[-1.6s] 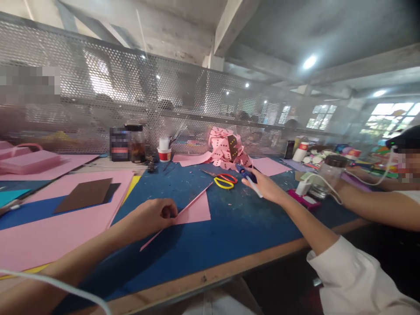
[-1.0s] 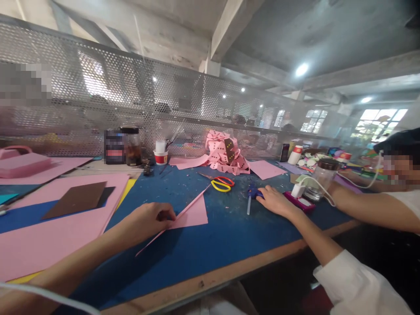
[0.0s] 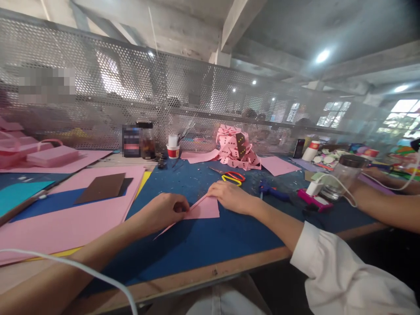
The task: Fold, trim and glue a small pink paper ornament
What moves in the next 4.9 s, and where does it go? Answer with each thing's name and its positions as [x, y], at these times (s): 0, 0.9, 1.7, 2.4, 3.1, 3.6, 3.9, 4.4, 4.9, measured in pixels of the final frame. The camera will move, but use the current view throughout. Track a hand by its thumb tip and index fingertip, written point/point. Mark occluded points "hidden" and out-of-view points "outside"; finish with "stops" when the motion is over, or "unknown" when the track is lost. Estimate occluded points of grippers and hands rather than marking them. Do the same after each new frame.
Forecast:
left hand: [183, 212]/[188, 213] [187, 207]/[197, 206] stops
right hand: [215, 195]/[207, 198] [214, 195]/[207, 198] [211, 196]/[201, 200] [213, 196]/[199, 201] [213, 196]/[199, 201] [213, 195]/[200, 201] [213, 195]/[202, 200] [212, 193]/[205, 197] [203, 198]/[205, 197]

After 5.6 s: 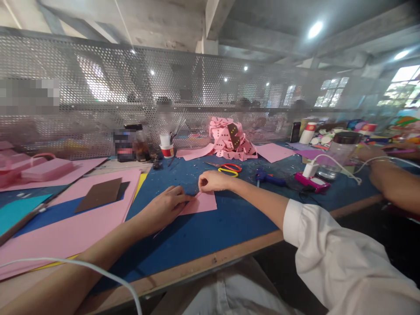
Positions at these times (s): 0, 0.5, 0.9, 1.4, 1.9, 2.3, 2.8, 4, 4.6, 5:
right hand: [203, 189]/[203, 190] [205, 188]/[203, 189] [206, 187]/[204, 187] [209, 184]/[205, 184] [211, 182]/[206, 183] [212, 181]/[207, 182] stops

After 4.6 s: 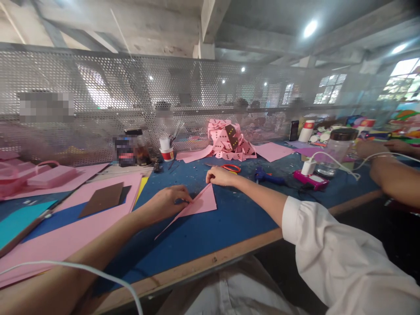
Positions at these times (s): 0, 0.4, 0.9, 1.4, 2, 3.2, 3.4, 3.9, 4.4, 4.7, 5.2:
left hand: [188, 203]/[194, 204] [187, 204]/[192, 207] [184, 206]/[188, 210] [181, 208]/[186, 212] [178, 211]/[181, 215] [171, 218]/[174, 223] [170, 218]/[173, 224] [179, 205]/[181, 206] [186, 204]/[185, 206] stops

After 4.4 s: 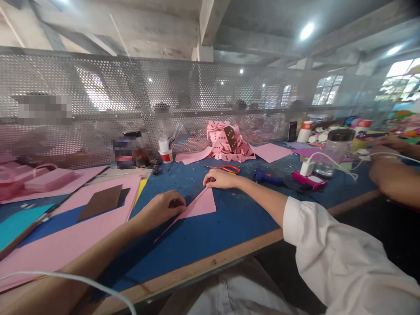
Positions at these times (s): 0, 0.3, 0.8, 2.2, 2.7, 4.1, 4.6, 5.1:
small pink paper triangle: [199, 205] [199, 206] [200, 207] [191, 193] [191, 193] [198, 212] [199, 211] [204, 209]
left hand: [185, 206]/[184, 208] [185, 208]/[184, 209] [184, 209]/[184, 209] [180, 193]/[178, 195] [182, 193]/[181, 197] [183, 204]/[188, 205] [182, 203]/[187, 204] [206, 231]/[204, 222]
right hand: [209, 185]/[206, 187] [209, 187]/[208, 188] [211, 188]/[211, 189] [210, 185]/[202, 185] [202, 195]/[202, 193] [203, 203]/[200, 195] [208, 195]/[209, 199] [209, 195]/[209, 198]

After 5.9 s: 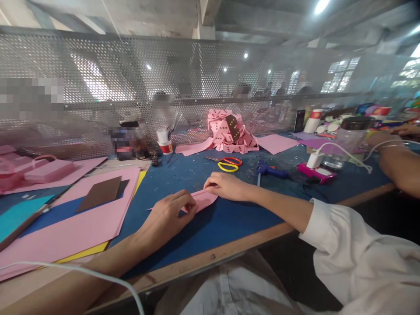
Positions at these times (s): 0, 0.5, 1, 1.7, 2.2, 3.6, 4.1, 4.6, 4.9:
left hand: [194, 206]/[194, 210] [193, 205]/[193, 208] [194, 202]/[194, 203] [196, 223]/[205, 215] [198, 222]/[205, 212] [194, 218]/[203, 209] [190, 218]/[202, 210] [192, 214]/[202, 208] [193, 215]/[202, 209]
right hand: [208, 188]/[206, 190] [209, 188]/[205, 191] [203, 205]/[204, 204] [206, 201]/[207, 202] [208, 192]/[209, 194] [206, 191]/[208, 195] [204, 197]/[206, 200] [205, 209]/[206, 209] [207, 209]/[208, 212]

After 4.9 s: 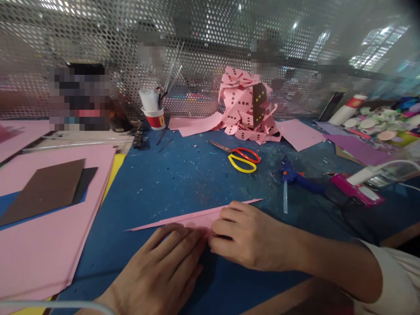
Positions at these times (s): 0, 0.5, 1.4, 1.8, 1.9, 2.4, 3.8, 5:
small pink paper triangle: [201, 220] [205, 222] [207, 232] [205, 233] [205, 233] [200, 231] [204, 230] [202, 226]
left hand: [198, 260]/[212, 244] [199, 258]/[213, 240] [190, 259]/[205, 249] [177, 257]/[191, 248] [179, 260]/[195, 248] [190, 265]/[196, 254] [191, 266]/[201, 250] [181, 230]/[188, 219]
right hand: [219, 245]/[219, 245] [229, 251]/[230, 245] [230, 245]/[230, 243] [231, 245]/[231, 244] [230, 245]/[230, 242] [220, 246]/[207, 239] [228, 240]/[212, 239] [228, 209]/[228, 209]

